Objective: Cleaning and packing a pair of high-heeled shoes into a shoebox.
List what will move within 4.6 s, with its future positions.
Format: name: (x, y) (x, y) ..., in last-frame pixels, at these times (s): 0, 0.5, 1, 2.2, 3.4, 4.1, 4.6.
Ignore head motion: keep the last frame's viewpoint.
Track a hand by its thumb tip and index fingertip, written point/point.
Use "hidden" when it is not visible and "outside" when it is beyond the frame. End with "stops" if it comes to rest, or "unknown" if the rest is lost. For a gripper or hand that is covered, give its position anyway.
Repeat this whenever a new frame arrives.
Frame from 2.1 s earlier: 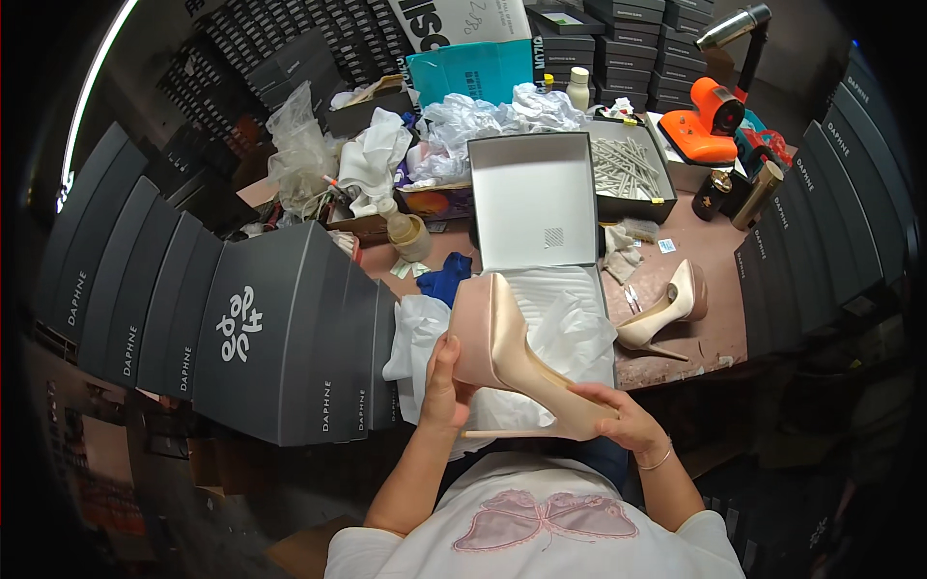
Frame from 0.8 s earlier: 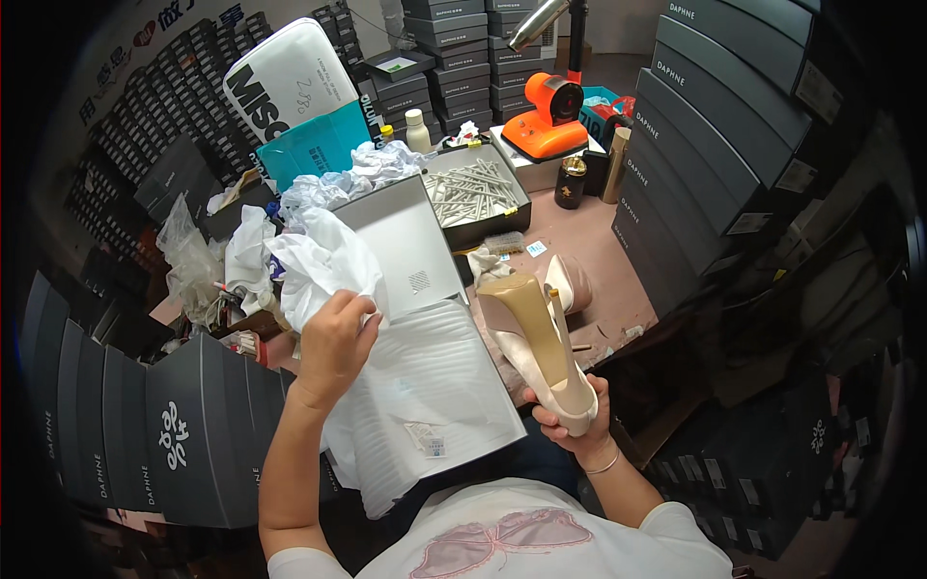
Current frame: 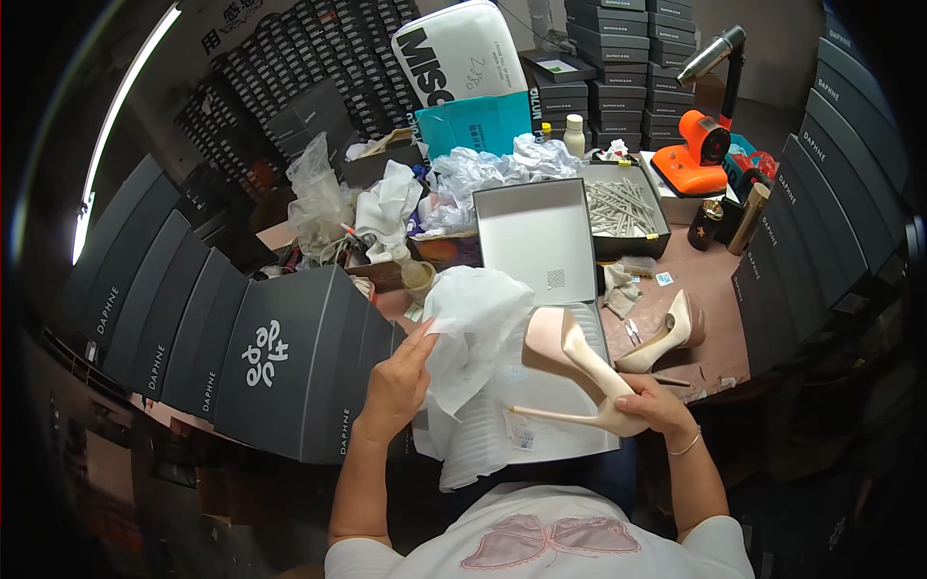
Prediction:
champagne satin high-heeled shoe: (582, 372) (510, 347) (567, 365) (627, 371) (547, 368) hidden hidden
white fabric dust bag: (471, 330) (466, 361) (548, 360) (624, 387) (542, 381) (507, 364) hidden
white ribbed foam sheet: (514, 417) (514, 417) (514, 417) (523, 380) (617, 346) (560, 380) (582, 355)
left hand: (424, 364)/(438, 330) (453, 463)/(489, 436) (623, 504)/(668, 482) (586, 428)/(595, 376) (598, 511)/(608, 498) (536, 438)/(531, 410) (575, 410)/(579, 402)
right hand: (613, 405)/(595, 392) (550, 385)/(532, 360) (547, 409)/(566, 359) (619, 434)/(608, 402) (558, 387)/(545, 382) (550, 419)/(544, 382) (564, 393)/(567, 371)

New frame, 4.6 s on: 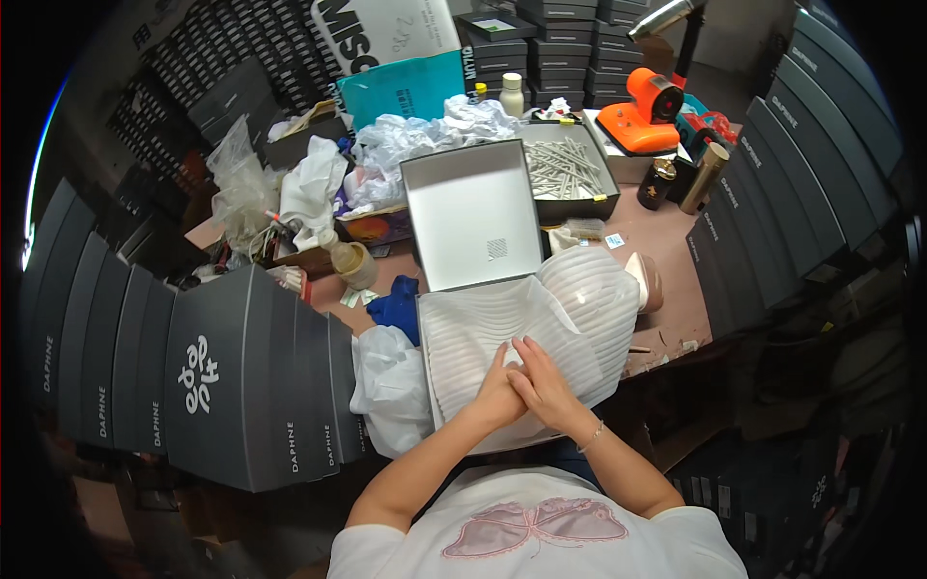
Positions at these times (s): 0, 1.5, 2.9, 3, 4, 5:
champagne satin high-heeled shoe: (643, 285) (516, 385) (461, 445) (463, 447) (471, 453) (463, 451)
left hand: (529, 388)/(532, 379) (498, 356)/(532, 364) (466, 480)/(472, 439) (465, 479)/(468, 438) (469, 493)/(467, 442) (460, 481)/(463, 443)
right hand: (515, 375)/(515, 350) (548, 446)/(540, 437) (501, 399)/(489, 382) (519, 412)/(508, 392) (527, 447)/(530, 434) (497, 436)/(478, 388)

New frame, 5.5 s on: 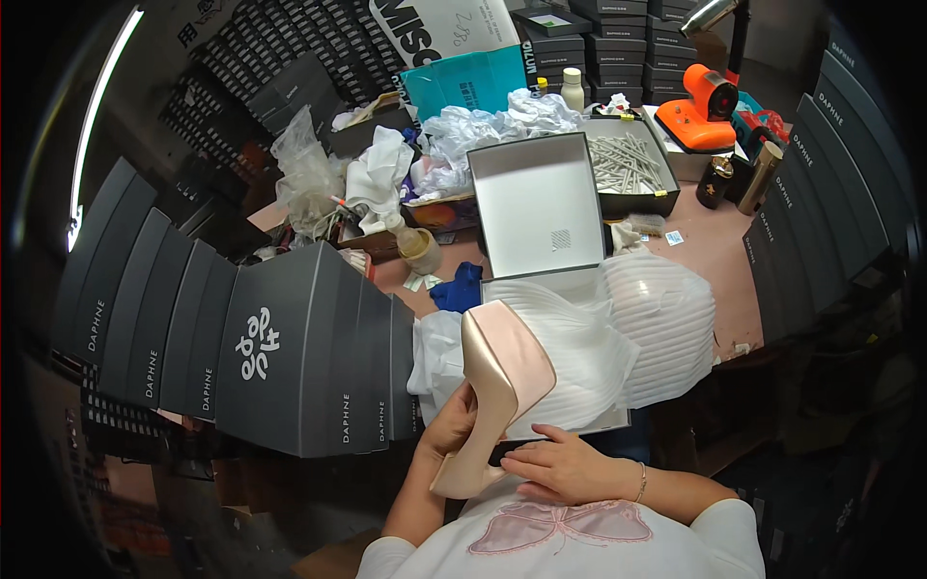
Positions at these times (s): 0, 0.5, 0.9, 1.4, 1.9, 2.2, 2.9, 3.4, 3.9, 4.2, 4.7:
champagne satin high-heeled shoe: (495, 388) (494, 391) (481, 382) (502, 396) (526, 418) (524, 424) (525, 423) (522, 423) (537, 378) (535, 405) (529, 409)
left hand: (498, 415)/(494, 379) (495, 419)/(502, 385) (478, 386)/(504, 372) (505, 423)/(510, 388) (503, 390)/(516, 344) (523, 389)/(527, 360) unknown
right hand: (520, 491)/(505, 464) (523, 483)/(512, 466) (556, 460)/(549, 449) (582, 414)/(591, 376) (557, 426)/(562, 363) (551, 443)/(560, 372) (555, 439)/(556, 369) (553, 441)/(547, 376) (594, 325)/(611, 288) (613, 340)/(620, 304) (574, 299)/(574, 268)

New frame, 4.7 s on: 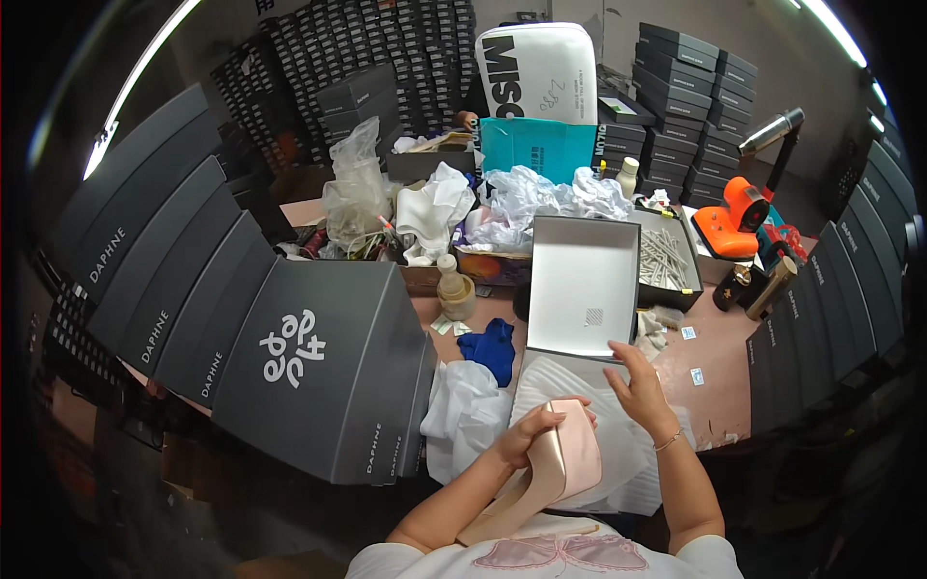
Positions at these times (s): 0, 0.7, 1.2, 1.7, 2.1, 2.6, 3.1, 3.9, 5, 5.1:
champagne satin high-heeled shoe: (553, 466) (545, 444) (544, 444) (556, 474) (568, 484) (532, 472) (516, 468) (515, 459) stops
small white wiping cloth: hidden hidden (453, 225) (573, 398) (596, 410) (635, 393) (588, 433) (499, 321) (458, 300) (457, 300)
left hand: (560, 415)/(587, 404) (549, 396)/(573, 395) (539, 391)/(565, 389) (554, 400)/(583, 404) (580, 415)/(602, 422) (518, 405)/(550, 404) (489, 404)/(524, 401) stops
right hand: (607, 374)/(612, 345) (463, 246)/(458, 243) (461, 228)/(461, 224) (592, 417)/(587, 409) (604, 396)/(597, 383) (693, 380)/(688, 391) (551, 447)/(552, 435) (479, 280)/(478, 274) (454, 266)/(455, 258) (454, 268)/(454, 259)

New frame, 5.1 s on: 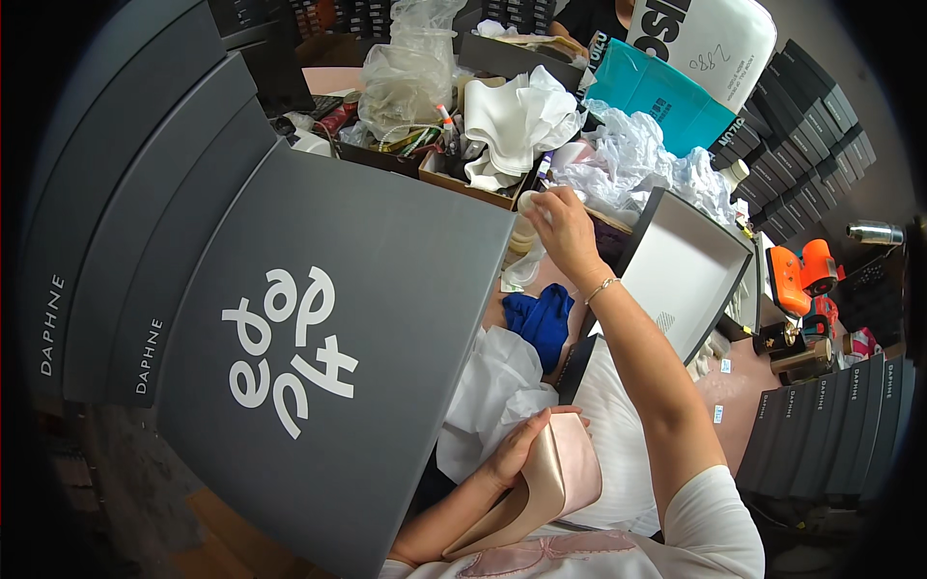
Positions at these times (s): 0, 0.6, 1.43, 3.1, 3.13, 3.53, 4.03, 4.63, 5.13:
champagne satin high-heeled shoe: (550, 478) (553, 477) (554, 507) (592, 523) stops
small white wiping cloth: (526, 253) (561, 219) (639, 405) (648, 496) stops
left hand: (544, 408)/(578, 411) (546, 408)/(580, 412) (556, 457)/(577, 425) (610, 485)/(621, 453) stops
right hand: (534, 210)/(539, 198) (590, 209)/(609, 201) (640, 450)/(641, 446) (620, 532)/(633, 526) (621, 525)/(634, 519) (618, 535)/(630, 529) (617, 530)/(631, 525) (615, 532)/(629, 527) (614, 542)/(627, 536)

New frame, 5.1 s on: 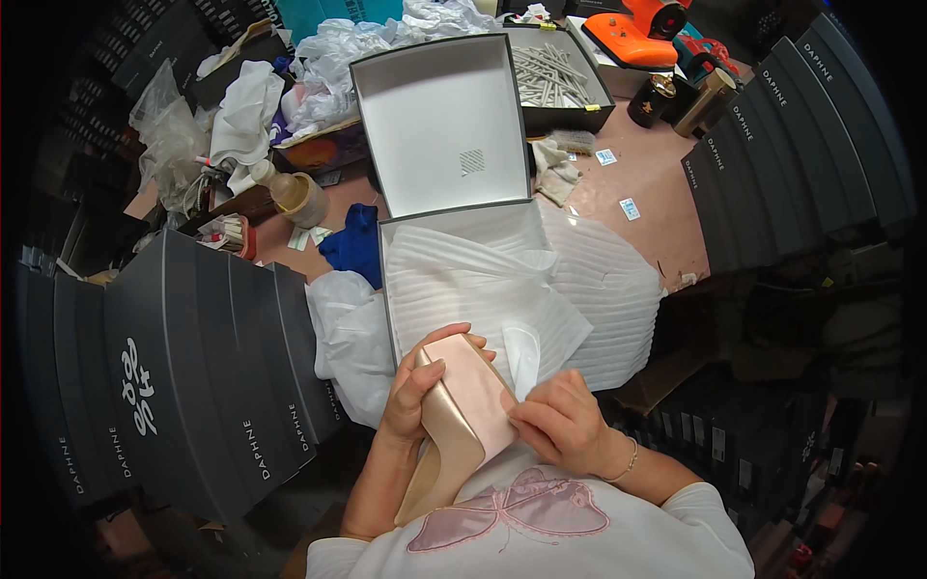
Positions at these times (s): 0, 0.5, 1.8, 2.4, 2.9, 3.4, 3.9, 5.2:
small white wiping cloth: (521, 359) (526, 367) (491, 387) (483, 372) (493, 415) (488, 407) (502, 417) (499, 430)
left hand: (439, 365)/(467, 325) (436, 362)/(463, 323) (451, 374)/(476, 333) (443, 364)/(471, 327) (437, 366)/(467, 328) (432, 369)/(458, 330) (437, 369)/(468, 330) (409, 362)/(439, 327)
right hand: (521, 424)/(519, 414) (524, 432)/(521, 424) (500, 399)/(500, 389) (500, 390)/(497, 380) (506, 426)/(499, 417) (499, 418)/(494, 410) (510, 421)/(508, 412) (509, 435)/(506, 428)

